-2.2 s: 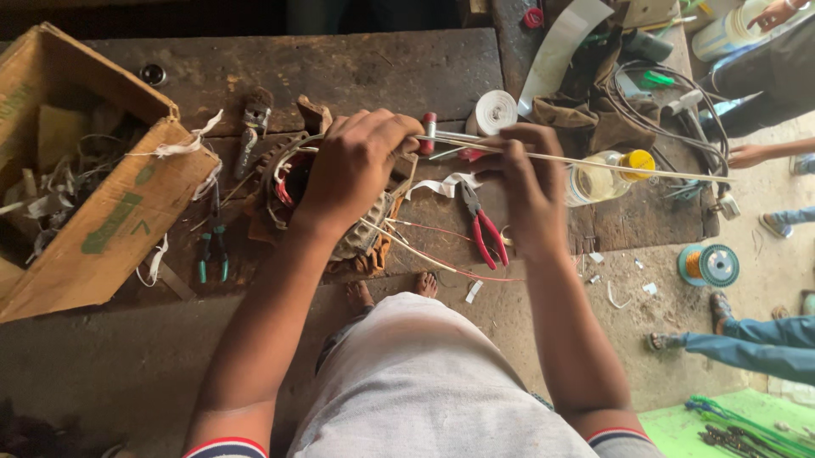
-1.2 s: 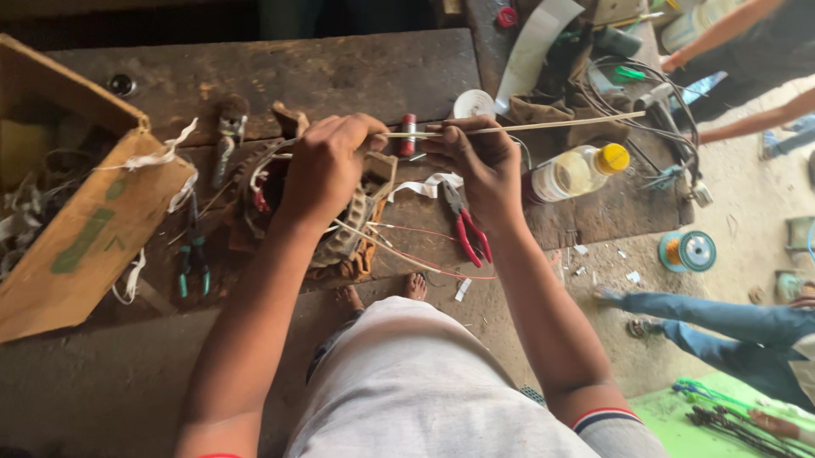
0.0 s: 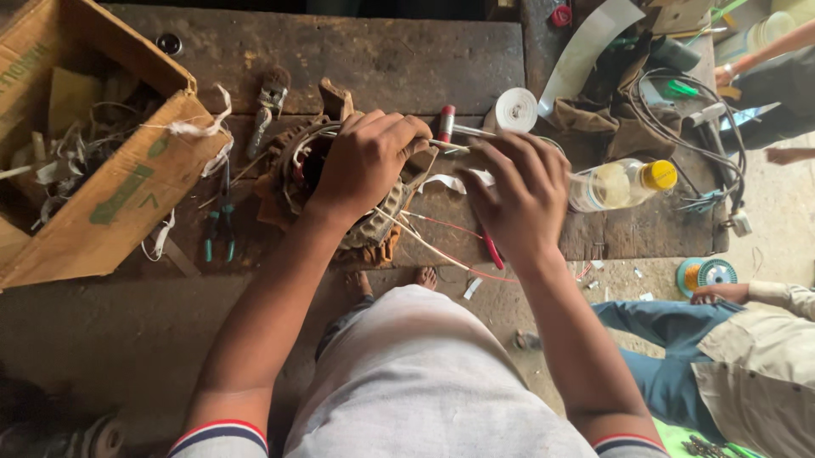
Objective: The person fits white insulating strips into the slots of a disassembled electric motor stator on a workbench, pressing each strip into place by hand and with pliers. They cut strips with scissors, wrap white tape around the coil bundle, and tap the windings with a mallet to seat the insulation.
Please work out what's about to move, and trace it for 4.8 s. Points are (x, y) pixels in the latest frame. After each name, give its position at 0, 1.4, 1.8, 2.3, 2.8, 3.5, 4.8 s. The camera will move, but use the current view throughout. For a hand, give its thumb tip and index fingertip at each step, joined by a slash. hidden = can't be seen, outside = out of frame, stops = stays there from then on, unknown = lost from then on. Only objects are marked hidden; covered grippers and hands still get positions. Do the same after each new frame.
long white insulating sleeve: (448, 146) (533, 194) (534, 239) (547, 262) (533, 242) (516, 215) (517, 179)
left hand: (427, 144)/(422, 136) (413, 153)/(418, 148) (406, 154)/(418, 151) (401, 157)/(406, 155) (372, 155)/(381, 156) (392, 149)/(395, 150) (392, 148)/(397, 142)
right hand: (469, 176)/(478, 152) (442, 175)/(444, 155) (436, 173)/(434, 156) (418, 173)/(416, 167) (405, 162)/(406, 158) (411, 162)/(416, 150) (410, 173)/(419, 146)

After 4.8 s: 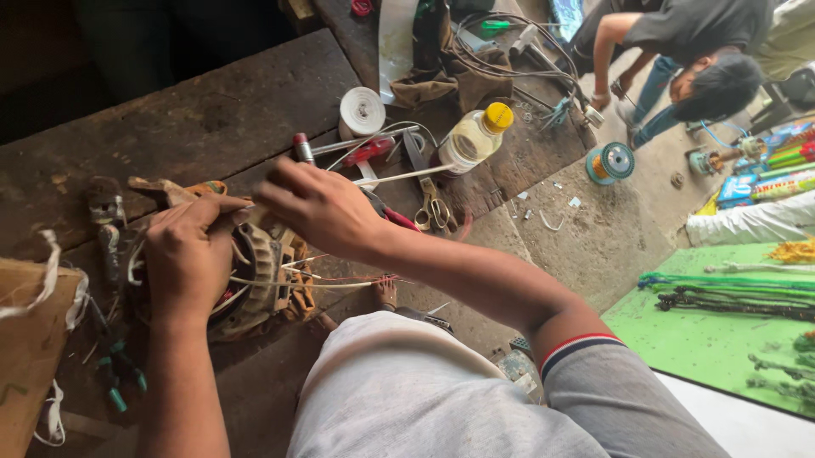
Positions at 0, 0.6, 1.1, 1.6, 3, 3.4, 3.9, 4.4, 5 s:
long white insulating sleeve: (376, 181) (375, 182) (369, 197) (334, 189) (232, 172) (205, 184) (159, 190) (215, 156) (232, 132)
left hand: (239, 211)/(241, 204) (239, 207)/(238, 202) (237, 204)/(228, 197) (240, 199)/(231, 198) (409, 164)/(402, 149) (380, 160)/(395, 145) (307, 172)/(304, 154) (157, 184)/(159, 182) (149, 204)/(128, 205)
right hand: (273, 225)/(267, 195) (279, 213)/(267, 189) (267, 214)/(260, 186) (440, 188)/(439, 175) (520, 130)/(525, 118) (529, 123)/(524, 127) (542, 116)/(527, 148) (494, 67)/(492, 73) (474, 12)/(461, 23)

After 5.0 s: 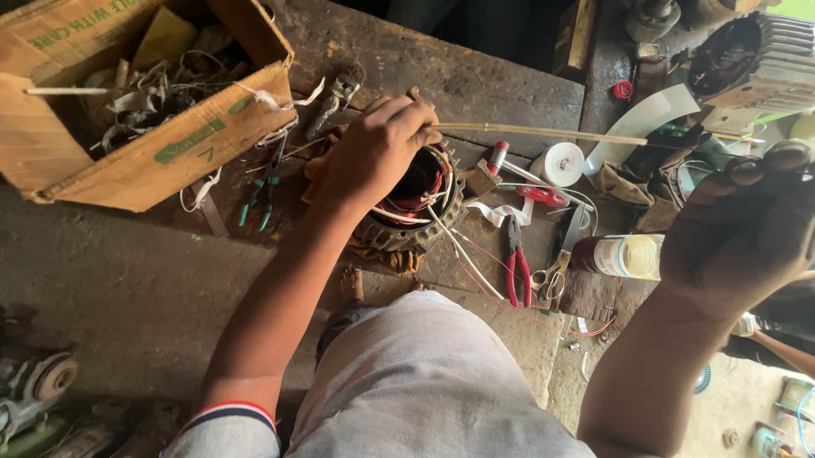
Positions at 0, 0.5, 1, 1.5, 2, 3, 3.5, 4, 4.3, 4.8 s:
long white insulating sleeve: (528, 130) (505, 154) (505, 149) (488, 146) (485, 175) (505, 189) (502, 152) stops
white sleeved lead wire: (461, 252) (461, 252) (461, 252) (461, 252) (461, 252) (461, 252) (461, 252) (428, 250) (388, 258) (394, 229)
thin copper lead wires: (484, 252) (484, 252) (484, 252) (484, 252) (484, 252) (484, 252) (484, 252) (506, 275) (491, 266) (456, 252)
left hand: (436, 131)/(426, 121) (408, 129)/(404, 132) (416, 133)/(412, 130) (409, 136)/(396, 130) (401, 132)/(399, 131) (527, 318)/(523, 304) (449, 310)/(466, 307) (516, 319)/(520, 314) (482, 318)/(480, 298) (414, 259)/(391, 265)
right hand: (805, 194)/(786, 193) (775, 205)/(761, 239) (809, 194)/(779, 228) (800, 191)/(759, 226) (700, 277)/(680, 277) (549, 308)/(539, 297) (556, 317)/(566, 287) (560, 334)/(559, 323) (508, 311)/(504, 299) (472, 267)/(468, 266)

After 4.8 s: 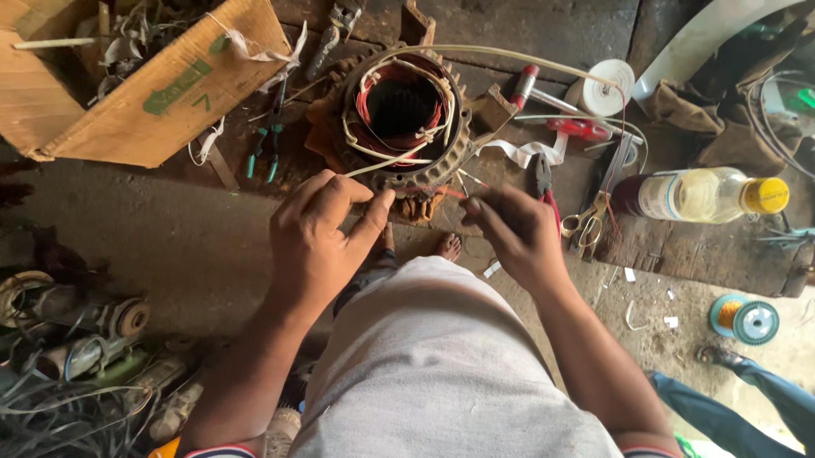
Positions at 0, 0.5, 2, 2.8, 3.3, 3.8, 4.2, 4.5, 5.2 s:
white sleeved lead wire: (379, 164) (369, 167) (416, 138) (419, 136) (419, 135) (410, 174) (416, 154) (417, 147) hidden
thin copper lead wires: (465, 191) (482, 206) (451, 181) (452, 183) (459, 180) (497, 201) (493, 200) (505, 198) (508, 214)
left hand: (392, 195)/(364, 204) (374, 181)/(352, 199) (433, 168)/(419, 158) (440, 168)/(421, 163) (435, 169)/(423, 155) (430, 221)/(435, 160) (422, 171)/(414, 153) (433, 164)/(420, 132) (424, 138)/(444, 126)
right hand: (473, 205)/(470, 204) (499, 198)/(499, 179) (466, 174)/(455, 176) (464, 174)/(458, 174) (470, 173)/(466, 177) (550, 215)/(543, 217) (580, 188)/(565, 195) (614, 212)/(597, 229) (608, 235)/(595, 241)

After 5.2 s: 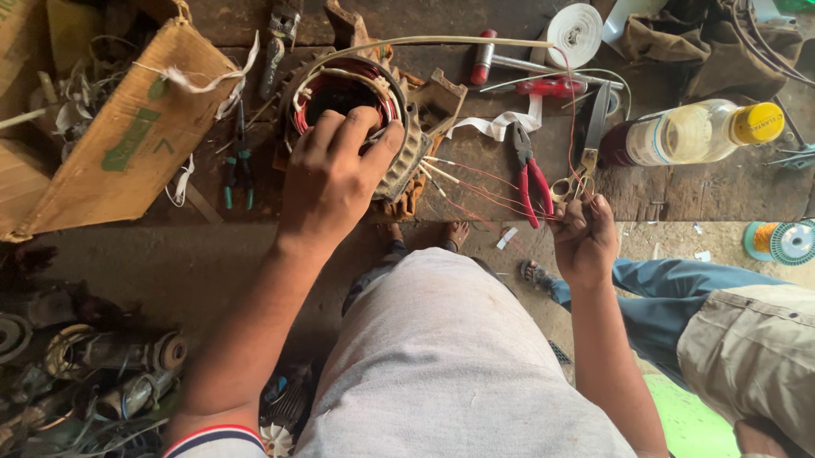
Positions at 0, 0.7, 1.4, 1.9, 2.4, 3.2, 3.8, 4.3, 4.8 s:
long white insulating sleeve: (439, 39) (439, 39) (439, 39) (380, 9) outside outside (343, 48) (326, 69) (311, 54)
thin copper lead wires: (494, 192) (480, 189) (480, 189) (480, 189) (480, 189) (480, 189) (480, 189) (435, 178) (429, 177)
left hand: (377, 140)/(394, 125) (435, 183)/(430, 151) (428, 229)/(426, 225) (391, 222)/(407, 226) (247, 194)/(267, 193) (236, 154)/(229, 150) (320, 69)/(315, 76) (330, 117)/(325, 102) (333, 113)/(319, 93)
right hand: (601, 195)/(588, 203) (621, 156)/(616, 117) (495, 193)/(489, 174) (464, 176)/(441, 164) (457, 116)/(437, 109) (414, 143)/(375, 142) (375, 158)/(344, 150) (419, 172)/(420, 158) (421, 170)/(420, 164)

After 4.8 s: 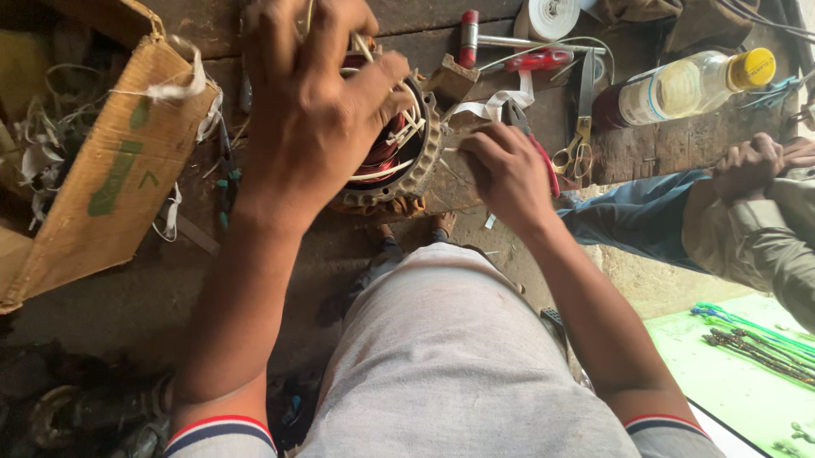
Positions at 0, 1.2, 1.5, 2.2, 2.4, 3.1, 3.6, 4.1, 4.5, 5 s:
long white insulating sleeve: (363, 48) (405, 106) (388, 83) (403, 90) (408, 85) (393, 78) (377, 71) stops
thin copper lead wires: (455, 163) (499, 191) (503, 187) (491, 187) (486, 188) (478, 190) (495, 173) (503, 179) stops
left hand: (400, 107)/(387, 87) (386, 95)/(386, 88) (372, 88)/(403, 94) (388, 78)/(386, 60) (394, 63)/(388, 59) (427, 147)/(426, 120) (356, 170)/(351, 121) (354, 154)/(371, 151) (366, 94)/(366, 58) (336, 163)/(336, 151)
right hand: (463, 156)/(462, 150) (554, 211)/(549, 203) (560, 213)/(555, 207) (534, 219)/(529, 209) (526, 216)/(521, 206) (520, 222)/(521, 211) (531, 210)/(546, 179) (385, 203)/(386, 139) (444, 154)/(451, 117) (431, 164)/(409, 150)

